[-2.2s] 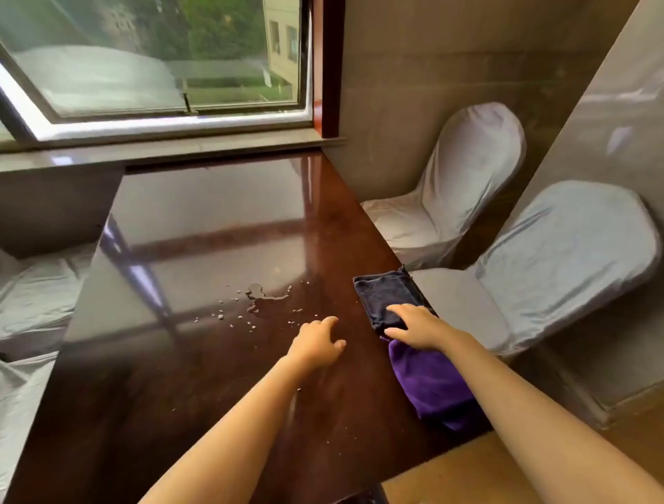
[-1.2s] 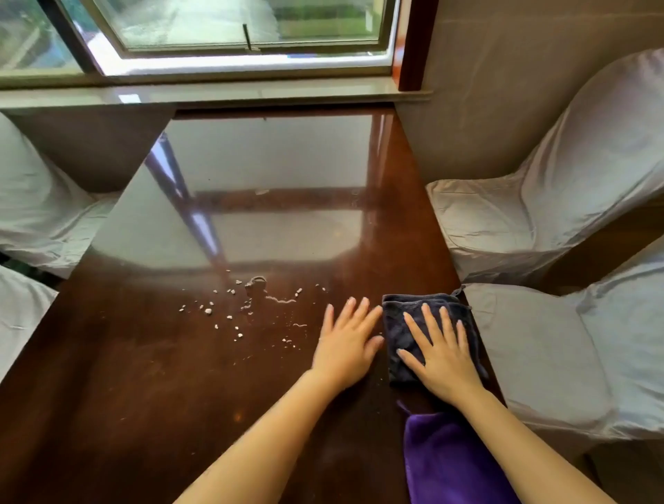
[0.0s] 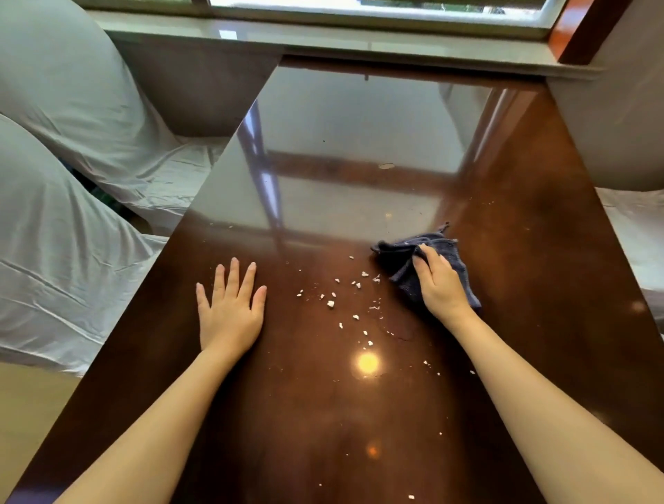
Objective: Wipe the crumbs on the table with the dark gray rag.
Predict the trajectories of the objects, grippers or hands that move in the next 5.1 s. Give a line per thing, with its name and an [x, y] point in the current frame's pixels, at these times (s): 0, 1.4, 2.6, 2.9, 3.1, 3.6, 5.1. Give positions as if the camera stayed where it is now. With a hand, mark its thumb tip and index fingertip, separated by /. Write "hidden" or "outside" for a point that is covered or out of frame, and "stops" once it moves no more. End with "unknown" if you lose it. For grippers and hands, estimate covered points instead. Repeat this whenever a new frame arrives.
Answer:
dark gray rag: [426, 270] [345, 401] [411, 371] [378, 413] [369, 448] outside outside
left hand: [261, 288]/[249, 262] [258, 349]/[246, 312] [260, 350]/[248, 313] [260, 349]/[249, 313] [261, 351]/[250, 314] [260, 446]/[254, 397] outside
right hand: [415, 257]/[411, 247] [317, 428]/[313, 379] [365, 385]/[381, 339] [336, 426]/[343, 375] [325, 466]/[326, 414] outside outside

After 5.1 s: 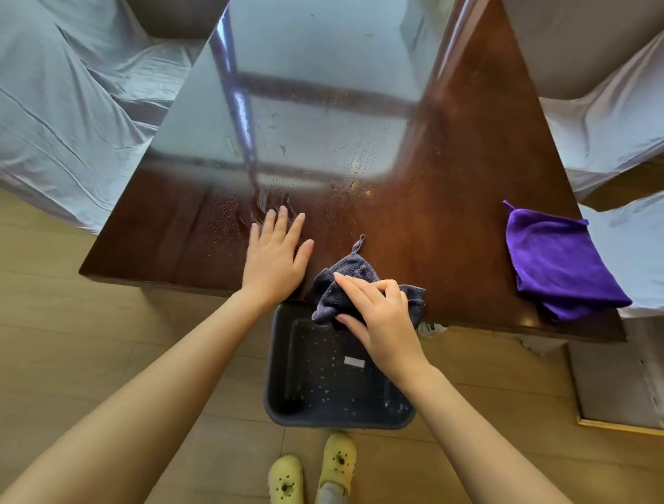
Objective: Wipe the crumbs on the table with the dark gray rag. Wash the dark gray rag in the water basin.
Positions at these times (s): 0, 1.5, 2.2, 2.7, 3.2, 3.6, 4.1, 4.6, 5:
dark gray rag: [363, 293] [336, 364] [340, 356] [343, 353] [344, 361] [353, 345] [360, 352] [347, 364] [359, 351]
left hand: [310, 241]/[301, 211] [332, 362]/[339, 355] [330, 360]/[339, 361] [341, 355]/[350, 355] [335, 364]/[334, 355] [333, 337]/[333, 330] [356, 378]/[354, 346] [334, 385]/[335, 359] [335, 342]/[339, 336]
right hand: [340, 315]/[340, 273] [349, 350]/[351, 353] [354, 348]/[352, 342] [348, 362]/[348, 342] [367, 346]/[359, 338] [378, 330]/[376, 334] [367, 326]/[370, 321] [365, 359]/[358, 354] [379, 351]/[373, 341]

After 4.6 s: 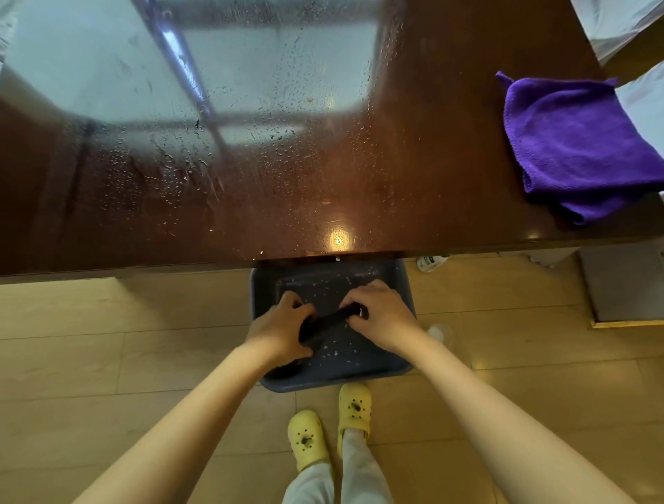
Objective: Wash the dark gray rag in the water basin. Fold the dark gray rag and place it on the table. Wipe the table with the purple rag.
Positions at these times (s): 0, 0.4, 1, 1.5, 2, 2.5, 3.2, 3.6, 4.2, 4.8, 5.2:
dark gray rag: [330, 321] [340, 304] [340, 290] [400, 262] outside outside [529, 46] stops
purple rag: [577, 144] [577, 144] [577, 144] [577, 144] [577, 144] [577, 144] [577, 144] [573, 144] [474, 139] [379, 13] outside
left hand: [316, 348]/[314, 318] [307, 300]/[312, 292] [318, 300]/[318, 288] [375, 240]/[385, 232] outside outside [530, 14]/outside [567, 132]/[545, 100] [335, 50]/[311, 10] outside outside
right hand: [346, 314]/[336, 310] [361, 302]/[352, 292] [373, 287]/[367, 276] [502, 210]/[498, 188] outside outside [605, 13]/outside [572, 128]/[589, 71] [440, 140]/[447, 95] [348, 6]/outside outside

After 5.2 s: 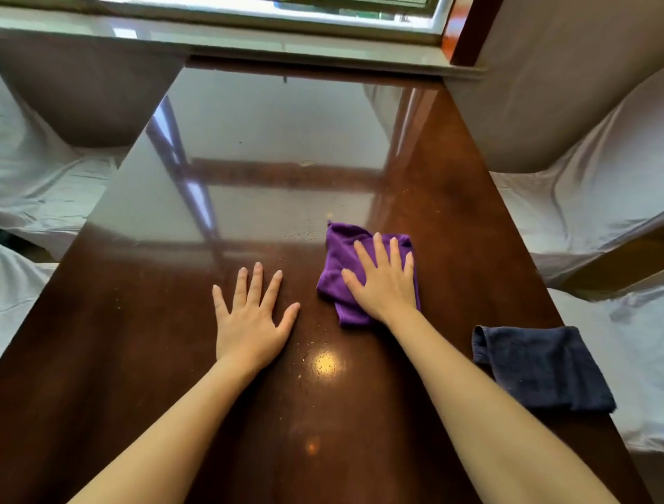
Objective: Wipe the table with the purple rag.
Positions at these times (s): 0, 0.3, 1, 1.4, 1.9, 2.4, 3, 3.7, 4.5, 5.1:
purple rag: [367, 273] [395, 340] [361, 239] [291, 241] [256, 296] [304, 323] [269, 441] [192, 352] outside outside
left hand: [294, 304]/[276, 268] [294, 303]/[276, 267] [287, 301]/[270, 264] [231, 319]/[213, 278] [206, 364]/[186, 317] [208, 418]/[183, 365] [181, 467]/[156, 406] outside/[126, 459] outside outside
right hand: [345, 269]/[359, 240] [376, 337]/[395, 300] [337, 229]/[362, 209] [265, 235]/[288, 209] [231, 296]/[238, 259] [275, 316]/[292, 279] [239, 443]/[242, 382] [159, 355]/[169, 308] outside outside/[314, 455]

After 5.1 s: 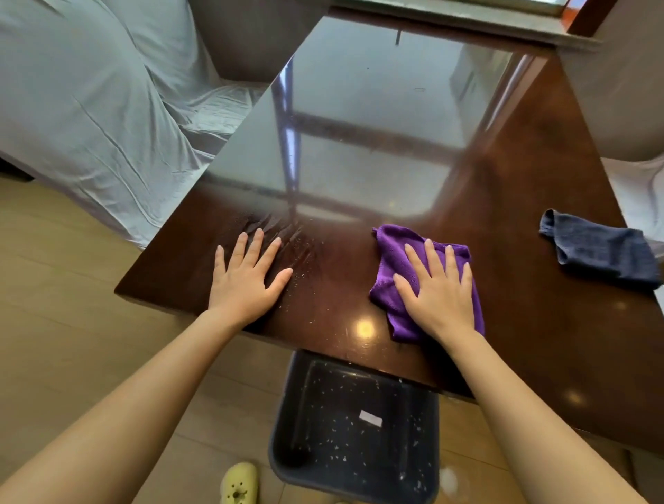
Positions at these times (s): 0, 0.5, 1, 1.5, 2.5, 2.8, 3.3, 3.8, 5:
purple rag: [425, 284] [339, 253] [262, 224] [300, 200] [260, 290] [295, 293] [338, 301] [377, 287] [416, 332]
left hand: [287, 269]/[276, 236] [251, 261]/[243, 227] [201, 273]/[199, 233] [198, 269]/[193, 229] [194, 262]/[188, 230] [201, 265]/[191, 231] [204, 265]/[191, 231] [318, 283]/[304, 245] [321, 281]/[305, 245]
right hand: [398, 274]/[411, 243] [311, 242]/[334, 214] [234, 221]/[241, 193] [276, 191]/[290, 169] [231, 297]/[236, 256] [268, 291]/[279, 252] [312, 302]/[322, 264] [359, 278]/[367, 246] [384, 320]/[410, 291]

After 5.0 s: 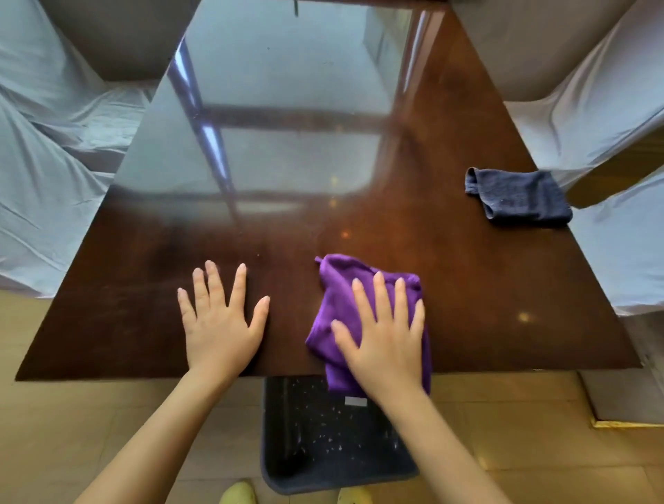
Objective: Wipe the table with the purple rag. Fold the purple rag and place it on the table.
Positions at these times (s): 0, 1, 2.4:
purple rag: [370, 324] [463, 358] [550, 285]
left hand: [263, 298]/[237, 264] [435, 390]/[446, 365] [530, 261]/[521, 250]
right hand: [336, 323]/[356, 284] [486, 388]/[472, 345] [569, 265]/[560, 249]

